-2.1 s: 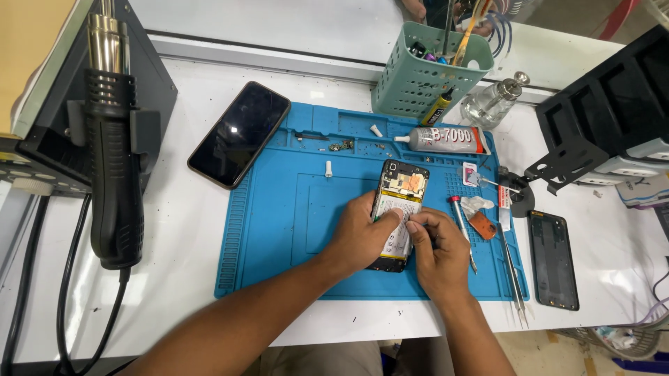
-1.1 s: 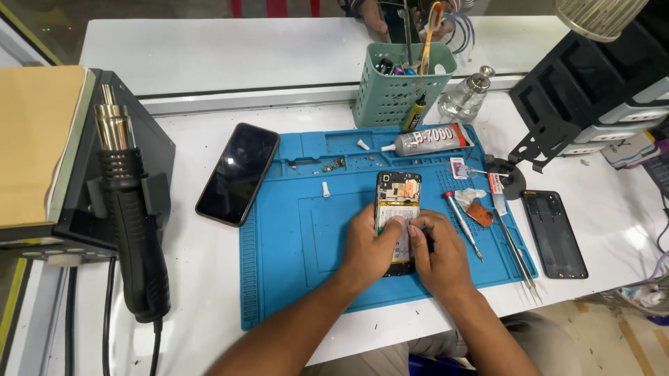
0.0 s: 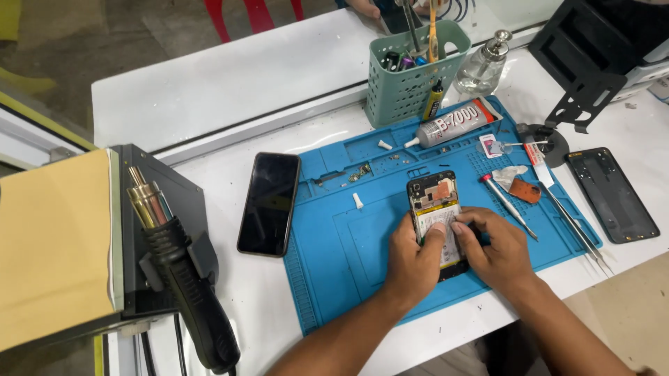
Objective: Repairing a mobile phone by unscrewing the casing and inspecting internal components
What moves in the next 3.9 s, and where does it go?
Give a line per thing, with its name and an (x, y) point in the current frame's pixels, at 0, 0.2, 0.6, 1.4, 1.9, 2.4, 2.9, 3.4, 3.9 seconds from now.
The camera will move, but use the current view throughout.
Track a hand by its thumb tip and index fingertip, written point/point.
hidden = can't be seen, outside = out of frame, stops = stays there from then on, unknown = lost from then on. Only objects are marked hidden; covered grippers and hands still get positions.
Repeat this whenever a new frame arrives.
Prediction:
left hand: (441, 223)/(445, 224) (442, 223)/(446, 219) (439, 222)/(443, 206) (443, 216)/(448, 215) (446, 216)/(452, 222) stops

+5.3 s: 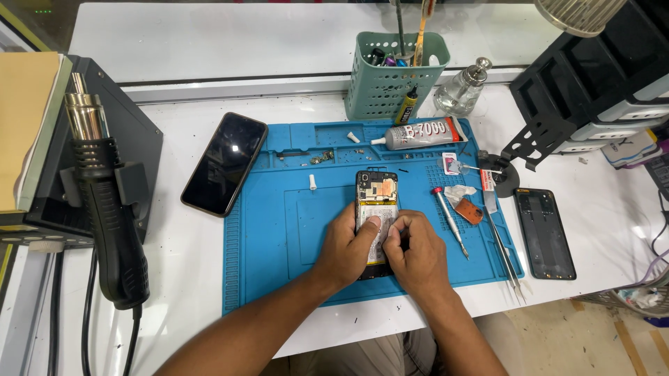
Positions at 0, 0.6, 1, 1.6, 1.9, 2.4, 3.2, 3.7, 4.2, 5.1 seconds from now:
opened smartphone with exposed battery: (376, 225) (377, 225) (377, 225) (375, 218) (380, 219) (381, 210) (385, 213) (392, 215) stops
left hand: (382, 214)/(386, 220) (383, 215)/(387, 220) (376, 218)/(384, 201) (373, 216)/(381, 200) (376, 218)/(386, 203) (368, 211)/(379, 191) (379, 219)/(387, 197) (391, 239)/(398, 198) (394, 248)/(399, 208) (386, 226)/(397, 211)
right hand: (396, 228)/(399, 232) (396, 228)/(399, 231) (395, 229)/(396, 227) (485, 243)/(475, 256) (450, 256)/(450, 248) (434, 243)/(421, 227) (415, 251)/(408, 240) (418, 254)/(415, 236) (419, 255)/(418, 236) (411, 256)/(416, 244)

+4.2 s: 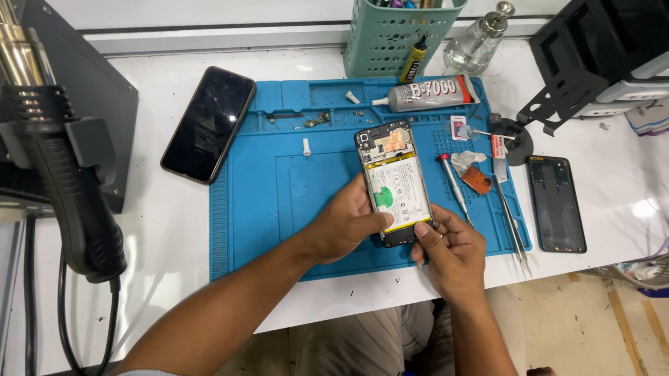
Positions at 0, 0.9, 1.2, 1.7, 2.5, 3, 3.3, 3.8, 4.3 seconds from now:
opened smartphone with exposed battery: (395, 183) (393, 185) (417, 201) (399, 241) (393, 241) (398, 243) (403, 245) stops
left hand: (395, 219)/(401, 175) (387, 194)/(399, 179) (330, 157)/(407, 181) (392, 201)/(422, 230) (398, 212)/(410, 234) (393, 214)/(409, 235) (397, 227)/(418, 238) (403, 226)/(412, 245) (405, 236)/(425, 239)
right hand: (421, 227)/(421, 207) (413, 228)/(419, 215) (464, 211)/(461, 201) (422, 188)/(417, 173) (414, 180)/(403, 177) (408, 182)/(403, 180) (410, 183)/(409, 181) (396, 203)/(407, 183) (402, 200)/(410, 191)

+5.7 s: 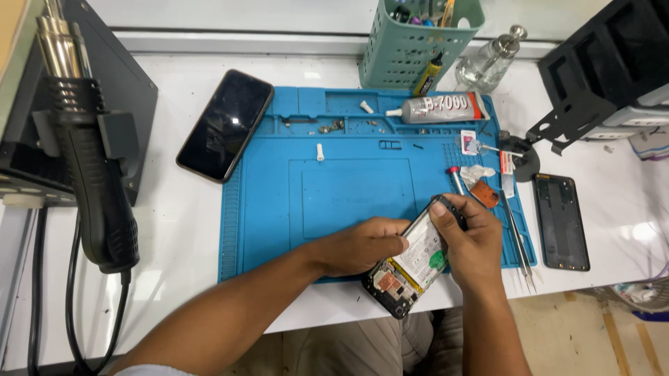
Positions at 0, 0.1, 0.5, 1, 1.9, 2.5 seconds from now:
left hand: (403, 253)/(437, 256) (402, 249)/(435, 253) (408, 239)/(437, 249) (408, 229)/(432, 245) (411, 237)/(421, 256) (409, 236)/(416, 253)
right hand: (433, 205)/(432, 202) (437, 203)/(436, 200) (445, 199)/(445, 193) (449, 199)/(447, 192) (445, 200)/(448, 190) (436, 197)/(435, 189)

